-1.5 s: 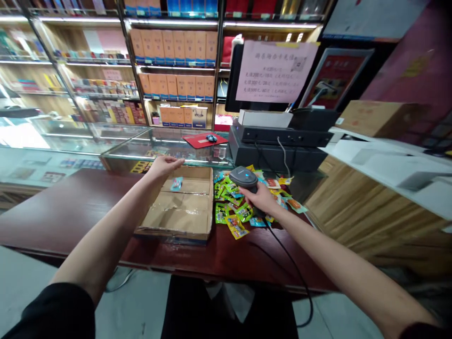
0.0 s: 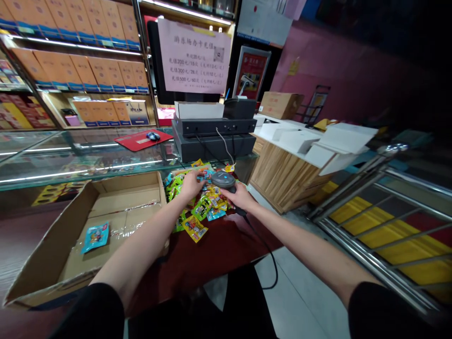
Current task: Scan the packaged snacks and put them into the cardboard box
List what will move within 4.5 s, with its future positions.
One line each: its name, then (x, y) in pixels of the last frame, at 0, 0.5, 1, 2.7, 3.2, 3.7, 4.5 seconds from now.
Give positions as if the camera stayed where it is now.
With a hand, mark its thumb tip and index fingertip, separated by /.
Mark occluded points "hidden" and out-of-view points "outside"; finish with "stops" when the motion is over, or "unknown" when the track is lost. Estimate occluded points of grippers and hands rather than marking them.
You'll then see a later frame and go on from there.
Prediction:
gray handheld barcode scanner: (223, 181) (221, 177) (215, 170) (217, 176) (204, 177) (231, 177) (220, 169)
blue snack packet: (206, 172) (203, 176) (199, 177) (194, 168) (107, 207) (117, 236) (117, 236)
left hand: (207, 181)/(206, 175) (195, 180)/(196, 172) (204, 179)/(199, 174) (194, 166)/(186, 165) (118, 180)/(110, 181) (202, 188)/(202, 187) (195, 179)/(191, 175)
right hand: (219, 190)/(226, 196) (216, 185)/(221, 191) (209, 179)/(209, 175) (210, 186)/(214, 191) (198, 190)/(201, 194) (225, 187)/(227, 192) (218, 182)/(222, 185)

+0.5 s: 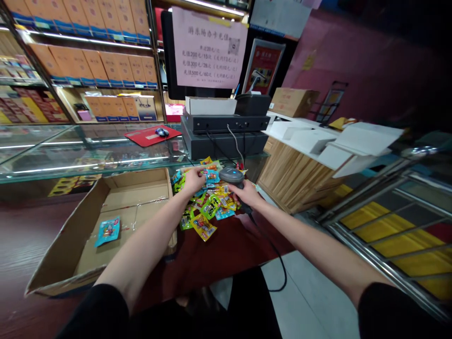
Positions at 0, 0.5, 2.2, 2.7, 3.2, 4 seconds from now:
gray handheld barcode scanner: (232, 176) (226, 169) (229, 175) (216, 176) (244, 177) (232, 168)
blue snack packet: (211, 174) (208, 175) (204, 167) (118, 202) (127, 230) (127, 230)
left hand: (205, 178)/(206, 170) (214, 178)/(209, 173) (205, 164)/(196, 163) (130, 176)/(122, 176) (211, 187)/(211, 186) (205, 178)/(201, 173)
right hand: (227, 185)/(231, 191) (219, 178)/(219, 174) (222, 186)/(224, 191) (209, 189)/(212, 193) (237, 187)/(238, 192) (230, 181)/(233, 184)

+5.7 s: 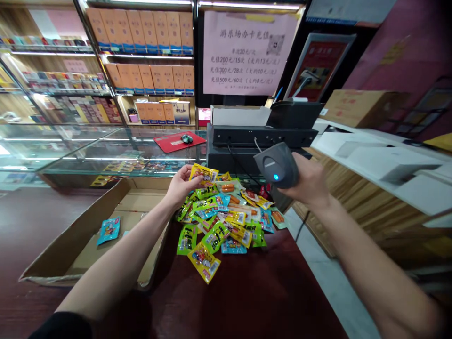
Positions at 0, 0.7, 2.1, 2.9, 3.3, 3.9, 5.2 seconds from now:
gray handheld barcode scanner: (277, 166) (244, 186) (283, 213) (256, 195) (227, 195) (221, 200) (228, 196)
yellow snack packet: (204, 173) (204, 175) hidden hidden (111, 240) stops
green snack packet: hidden hidden (184, 201) (194, 178) (198, 185) (199, 189) (122, 219)
left hand: (204, 178)/(198, 173) (205, 178)/(197, 175) (188, 197)/(187, 195) (200, 184)/(192, 181) (198, 188)/(191, 183) (200, 194)/(192, 189) (110, 196)/(105, 197)
right hand: (271, 181)/(276, 173) (237, 205)/(231, 188) (282, 227)/(268, 205) (253, 218)/(241, 200) (226, 212)/(220, 197) (225, 215)/(218, 203) (228, 211)/(221, 198)

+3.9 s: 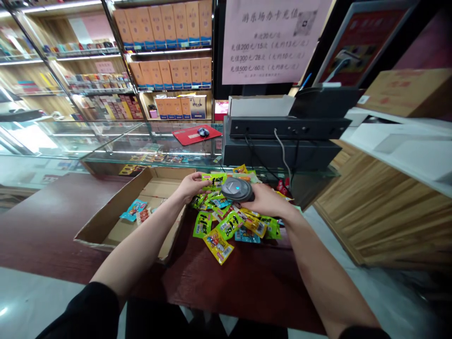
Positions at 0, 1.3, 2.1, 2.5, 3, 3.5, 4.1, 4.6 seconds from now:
gray handheld barcode scanner: (237, 189) (244, 185) (255, 182) (253, 183) (244, 189) (241, 192) (242, 191) (248, 188)
green snack packet: (215, 180) (146, 202) stops
green snack packet: hidden hidden (223, 194) (220, 192) (213, 183) (217, 184) (200, 181) (117, 236)
left hand: (216, 182)/(209, 178) (139, 179)/(135, 180) (226, 195)/(227, 189) (224, 198)/(220, 195) (216, 181)/(204, 177) (216, 187)/(209, 183) (201, 181)/(194, 178) (117, 189)/(115, 188)
right hand: (241, 203)/(234, 192) (243, 200)/(237, 188) (254, 198)/(248, 186) (253, 199)/(246, 187) (247, 204)/(239, 191) (245, 205)/(239, 198) (243, 206)/(236, 194) unknown

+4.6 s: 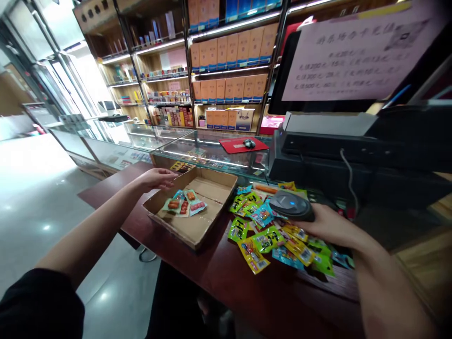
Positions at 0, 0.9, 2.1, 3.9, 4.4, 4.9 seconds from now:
gray handheld barcode scanner: (299, 205) (315, 203) (277, 200) (283, 199) (289, 198) (285, 199)
blue snack packet: hidden (281, 208) (244, 190) hidden (187, 198) (187, 198)
left hand: (181, 177)/(177, 177) (279, 208)/(272, 200) (246, 189)/(238, 185) (221, 183)/(214, 183) (255, 208)/(251, 203) (253, 217)/(249, 209)

